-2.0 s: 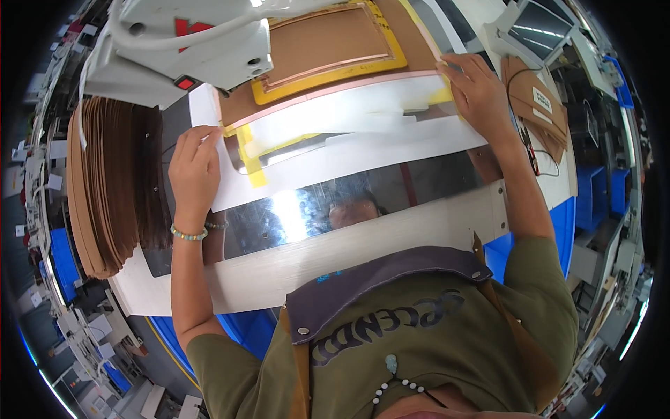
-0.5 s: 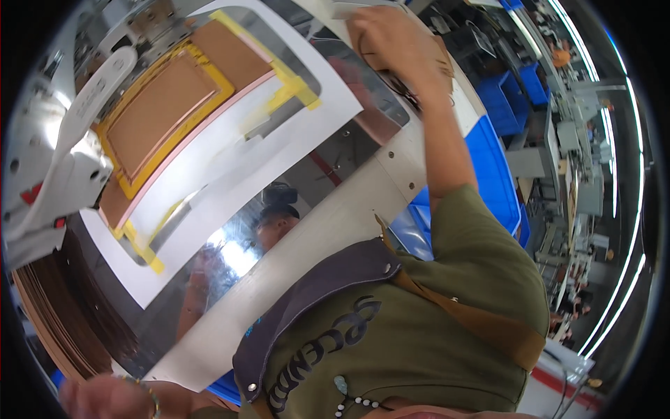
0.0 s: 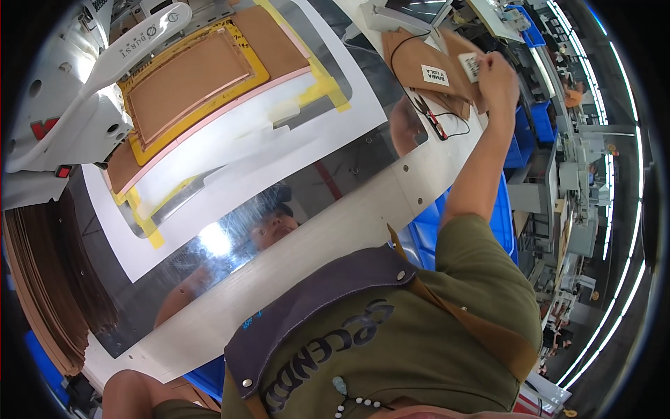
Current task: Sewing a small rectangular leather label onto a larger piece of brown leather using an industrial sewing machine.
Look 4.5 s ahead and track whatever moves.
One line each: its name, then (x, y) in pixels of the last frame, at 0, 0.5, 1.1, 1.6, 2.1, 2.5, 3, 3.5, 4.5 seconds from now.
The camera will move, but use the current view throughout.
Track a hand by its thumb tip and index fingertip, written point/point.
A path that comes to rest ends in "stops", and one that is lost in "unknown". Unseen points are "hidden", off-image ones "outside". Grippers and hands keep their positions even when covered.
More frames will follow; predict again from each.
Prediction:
small leather piece with white label: (468, 65) (179, 65) (171, 90) (177, 92) (184, 85) (184, 83) (189, 75) (187, 76) (193, 122)
right hand: (478, 56)/(485, 63) (192, 45)/(192, 44) (178, 83)/(176, 84) (179, 89)/(172, 88) (172, 120)/(147, 135) (172, 120)/(146, 137) (174, 125)/(149, 140) (171, 120)/(146, 139) (172, 124)/(152, 134)

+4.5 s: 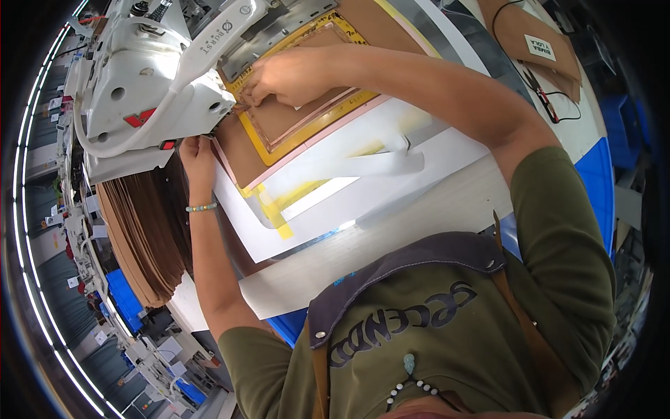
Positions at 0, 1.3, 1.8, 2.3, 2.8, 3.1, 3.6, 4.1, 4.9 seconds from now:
large brown leather panel: (246, 157) (317, 108) (305, 110) (302, 106) (294, 108) (278, 119) (262, 133) (260, 134) (256, 133)
small leather piece with white label: (301, 92) (316, 96) (310, 99) (307, 93) (292, 104) (271, 116) (255, 132) (248, 133) (247, 133)
left hand: (206, 132)/(208, 122) (300, 141)/(302, 105) (314, 136)/(303, 106) (329, 122)/(321, 91) (328, 111)/(320, 81) (314, 114)/(303, 85) (295, 117)/(286, 91) (291, 161)/(294, 132) unknown
right hand: (281, 94)/(261, 103) (360, 74)/(341, 54) (362, 71)/(345, 52) (357, 73)/(340, 55) (337, 77)/(332, 62) (325, 87)/(307, 69) (356, 77)/(327, 57) (339, 146)/(310, 132) (344, 161)/(319, 140)

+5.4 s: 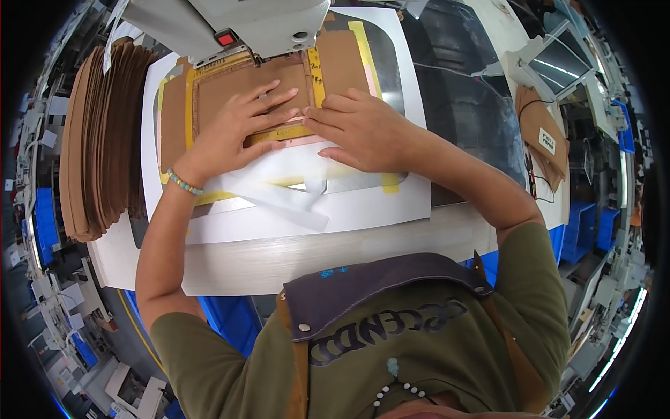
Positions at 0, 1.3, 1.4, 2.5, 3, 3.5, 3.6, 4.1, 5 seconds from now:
large brown leather panel: (256, 96) (257, 67) (258, 66) (303, 60) (254, 74) (244, 64) (204, 102) (171, 290) (186, 301)
small leather piece with white label: (249, 92) (257, 68) (261, 66) (298, 47) (287, 51) (272, 57) (229, 83) (171, 305) (187, 302)
white fabric strip: hidden hidden hidden (310, 134) (410, 142) (421, 199) (391, 257) (395, 210) (395, 211)
left hand: (279, 148)/(298, 114) (242, 77)/(246, 63) (237, 76)/(241, 62) (204, 62)/(203, 53) (246, 40)/(245, 28) (194, 76)/(180, 72) (162, 116)/(147, 116) (151, 338)/(143, 338) (177, 314)/(171, 314)

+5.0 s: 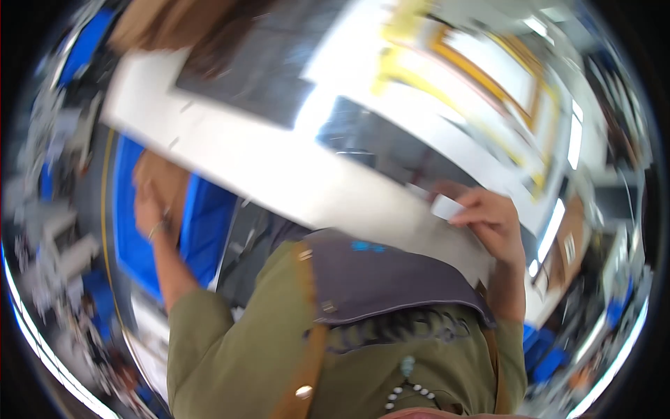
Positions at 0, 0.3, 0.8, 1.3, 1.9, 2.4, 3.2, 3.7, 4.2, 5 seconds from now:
small leather piece with white label: (162, 189) (157, 212) hidden hidden hidden hidden hidden hidden hidden hidden
white fabric strip: (447, 207) (561, 174) (527, 128) (517, 119) (566, 110) (448, 47) (436, 40) (480, 72) (473, 70) (482, 63)
left hand: (145, 196)/(139, 193) (90, 156)/(91, 151) (485, 126)/(524, 109) (446, 99)/(489, 96) (432, 110)/(458, 100) (395, 75)/(407, 47) (409, 78)/(413, 39) (403, 70)/(408, 36) stops
right hand: (470, 218)/(460, 212) (564, 176)/(562, 164) (527, 137)/(530, 138) (520, 145)/(522, 141) (570, 115)/(570, 107) (462, 57)/(459, 52) (440, 49)/(446, 49) (509, 81)/(504, 77) (510, 100)/(512, 97) (501, 54)/(495, 55)

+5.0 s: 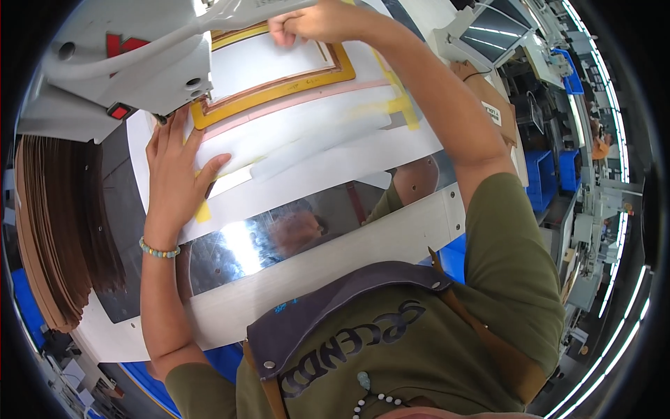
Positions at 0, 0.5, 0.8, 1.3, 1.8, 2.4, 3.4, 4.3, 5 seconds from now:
white fabric strip: (270, 65) (233, 75) hidden hidden hidden hidden hidden hidden hidden
large brown leather panel: hidden hidden hidden (24, 272) (28, 221) (29, 238) (120, 205) (264, 68) (269, 69)
left hand: (217, 157)/(196, 123) (216, 150)/(195, 118) (210, 167)/(201, 142) (80, 199)/(61, 182) (22, 231)/(23, 228) (45, 212)/(46, 216) (120, 302)/(115, 288) (171, 166)/(180, 144) (179, 175)/(173, 144)
right hand: (274, 41)/(271, 46) (256, 79)/(249, 78) (304, 157)/(282, 133) (317, 147)/(303, 137) (320, 136)/(312, 132) (317, 137)/(312, 132) (204, 167)/(199, 170) (389, 90)/(379, 79) (384, 92)/(374, 80)

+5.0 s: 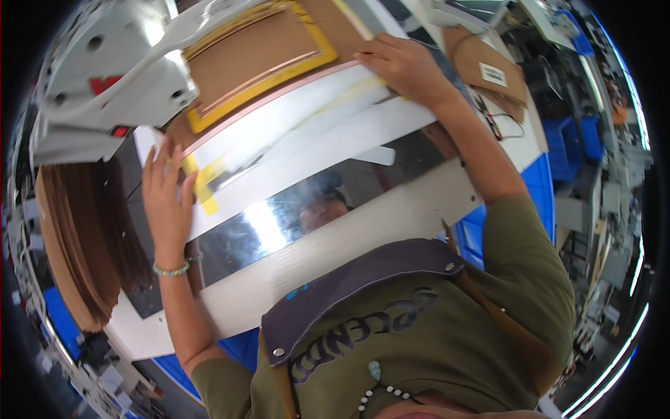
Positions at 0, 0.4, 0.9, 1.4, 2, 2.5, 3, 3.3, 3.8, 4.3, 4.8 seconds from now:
right hand: (377, 66)/(363, 56) (372, 80)/(366, 51) (368, 80)/(362, 49) (360, 77)/(357, 40) (370, 86)/(363, 52) (372, 81)/(365, 52) (382, 77)/(370, 48) (380, 76)/(371, 50) (373, 78)/(362, 52) (371, 80)/(369, 51) (372, 82)/(376, 53)

